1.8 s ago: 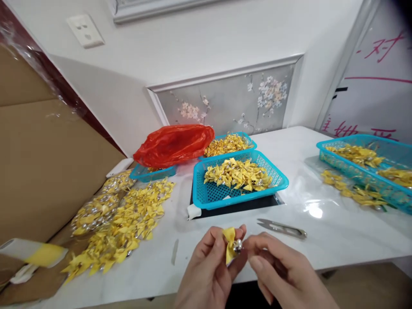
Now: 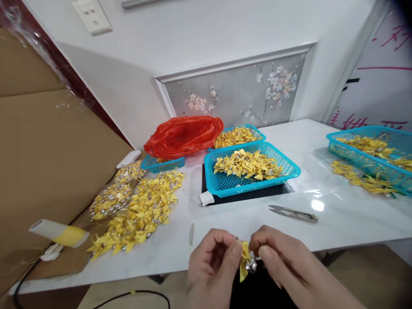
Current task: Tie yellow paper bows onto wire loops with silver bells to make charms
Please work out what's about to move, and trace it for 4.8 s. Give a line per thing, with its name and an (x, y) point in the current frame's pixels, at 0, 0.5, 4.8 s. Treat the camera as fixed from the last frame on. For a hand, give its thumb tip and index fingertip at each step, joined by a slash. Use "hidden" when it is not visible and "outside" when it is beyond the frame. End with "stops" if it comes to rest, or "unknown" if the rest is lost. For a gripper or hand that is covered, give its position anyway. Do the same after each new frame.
yellow bow charm with silver bell and gold loop: (247, 257) (253, 255) (256, 264)
right hand: (254, 244)/(254, 263) (253, 233)/(255, 253) (262, 252)/(263, 278)

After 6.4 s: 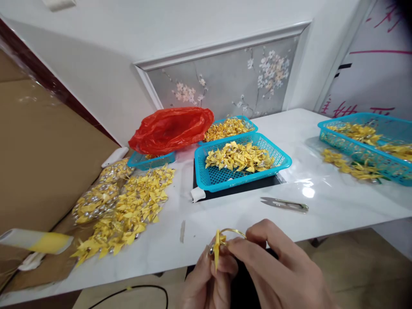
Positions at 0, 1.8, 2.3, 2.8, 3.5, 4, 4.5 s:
yellow bow charm with silver bell and gold loop: (218, 246) (238, 261) (241, 255) (243, 257) (242, 256) (243, 260) (244, 260)
right hand: (244, 253)/(231, 259) (254, 255)/(247, 272) (252, 257)/(241, 265) (254, 254)/(240, 266) (250, 255)/(241, 269) (250, 257)/(247, 277) (252, 258)/(250, 275)

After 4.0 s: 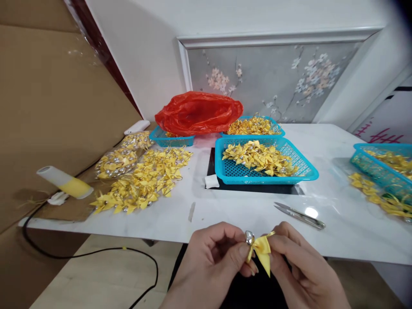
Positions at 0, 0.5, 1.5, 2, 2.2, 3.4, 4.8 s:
yellow bow charm with silver bell and gold loop: (259, 246) (259, 247) (258, 247) (258, 247) (256, 248) (255, 244) (240, 232)
left hand: (262, 239)/(252, 251) (260, 240)/(254, 242) (261, 246)/(255, 246) (263, 254)/(256, 251) (266, 273)/(249, 232) (262, 269)/(259, 237) (249, 240)/(237, 223)
right hand: (263, 247)/(258, 262) (264, 248)/(261, 262) (264, 252)/(255, 260) (265, 250)/(257, 249) (265, 249)/(256, 259) (265, 241)/(264, 257) unknown

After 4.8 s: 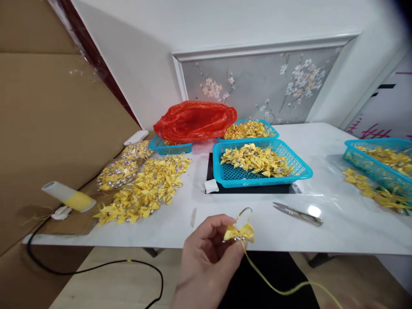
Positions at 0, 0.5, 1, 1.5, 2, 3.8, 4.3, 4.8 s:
yellow bow charm with silver bell and gold loop: (239, 233) (246, 236) (245, 237) (246, 237) (247, 235) (257, 244) (256, 243) (241, 234)
left hand: (249, 240)/(237, 225) (256, 242)/(238, 229) (255, 243)/(239, 242) (258, 245)/(242, 242) (259, 241)/(249, 235) (241, 243)/(259, 248) (243, 240)/(256, 246) (237, 229)/(236, 233)

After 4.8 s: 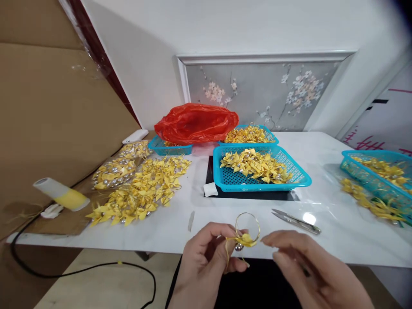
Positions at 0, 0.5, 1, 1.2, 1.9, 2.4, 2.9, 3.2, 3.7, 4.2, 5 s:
yellow bow charm with silver bell and gold loop: (242, 240) (251, 261) (254, 264) (256, 271) (261, 255) (256, 248) (251, 253) (254, 253) (244, 252) (240, 256) (261, 261)
left hand: (239, 234)/(237, 239) (249, 250)/(247, 260) (266, 273)/(257, 263) (265, 281)/(254, 267) (262, 286)/(255, 249) (256, 252)/(258, 242) (264, 258)/(260, 245) (259, 245)/(257, 259) (245, 237)/(236, 248) (239, 239)/(231, 252) (270, 279)/(243, 235)

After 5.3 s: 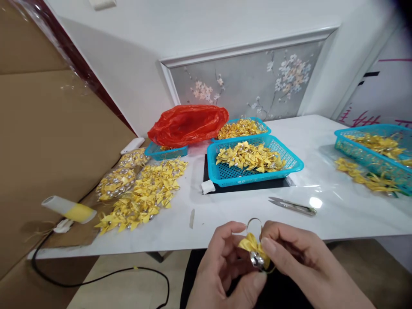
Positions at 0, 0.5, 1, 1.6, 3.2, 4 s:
yellow bow charm with silver bell and gold loop: (254, 250) (252, 253) (238, 249) (246, 232) (235, 227) (227, 231)
left hand: (266, 270)/(247, 230) (261, 263)/(251, 246) (237, 253)/(233, 237) (231, 241)/(235, 218) (245, 236)/(245, 239) (229, 224)/(228, 240)
right hand: (259, 238)/(269, 266) (259, 237)/(264, 260) (293, 205)/(283, 200) (246, 225)/(250, 245) unknown

